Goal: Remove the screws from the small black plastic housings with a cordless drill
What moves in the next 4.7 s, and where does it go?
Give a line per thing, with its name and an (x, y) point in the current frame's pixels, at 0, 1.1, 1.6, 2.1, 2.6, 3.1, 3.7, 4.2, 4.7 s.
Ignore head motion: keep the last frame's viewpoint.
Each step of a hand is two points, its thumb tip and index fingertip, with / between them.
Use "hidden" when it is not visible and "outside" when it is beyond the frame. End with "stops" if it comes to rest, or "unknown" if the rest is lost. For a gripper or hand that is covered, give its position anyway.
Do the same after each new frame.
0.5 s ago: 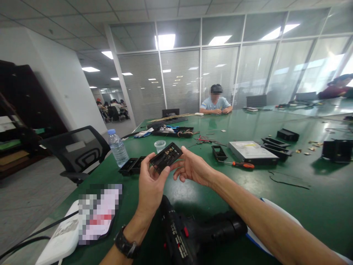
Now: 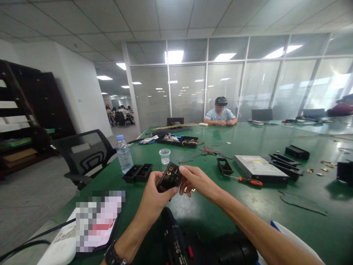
small black plastic housing: (170, 178) (140, 181) (138, 181) (143, 182) (146, 180) (151, 180) (151, 179) (153, 180) (154, 182)
black and red cordless drill: (190, 247) (190, 247) (190, 247) (192, 241) (194, 235) (185, 234) (185, 234) (188, 228) (189, 225)
left hand: (176, 187)/(166, 180) (149, 179)/(143, 177) (146, 178)/(142, 177) (152, 180)/(147, 177) (159, 183)/(151, 178) (164, 185)/(156, 180) (165, 185)/(156, 178) (165, 186)/(158, 180) (165, 184)/(158, 177)

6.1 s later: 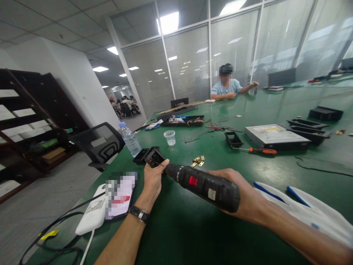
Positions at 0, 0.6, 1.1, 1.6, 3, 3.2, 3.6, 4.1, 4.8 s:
small black plastic housing: (155, 158) (159, 160) (160, 162) stops
black and red cordless drill: (205, 186) (207, 185) (202, 198) hidden (209, 197) (210, 191) (207, 196) stops
right hand: (213, 202)/(207, 194) (212, 201)/(209, 194) (210, 203)/(197, 190) unknown

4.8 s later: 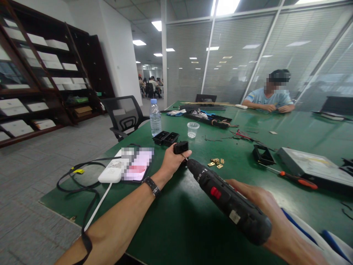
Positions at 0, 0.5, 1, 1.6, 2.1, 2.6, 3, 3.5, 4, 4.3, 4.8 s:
right hand: (233, 209)/(222, 199) (230, 208)/(223, 200) (232, 207)/(224, 200) (231, 207)/(223, 198) (231, 210)/(222, 199) (232, 209)/(222, 200) (231, 209)/(222, 200) (232, 208)/(223, 202) (233, 209)/(227, 206) (233, 208)/(220, 196) (231, 208)/(222, 200)

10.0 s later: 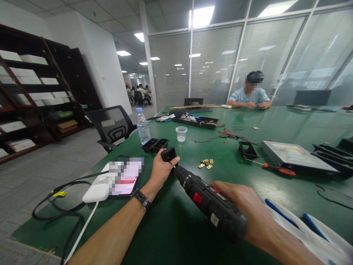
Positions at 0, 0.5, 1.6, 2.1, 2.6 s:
black and red cordless drill: (210, 202) (210, 202) (212, 201) (201, 194) (204, 198)
right hand: (221, 212)/(213, 204) (221, 213)/(211, 204) (220, 208)/(212, 202) (217, 214)/(219, 200) (217, 213)/(215, 201)

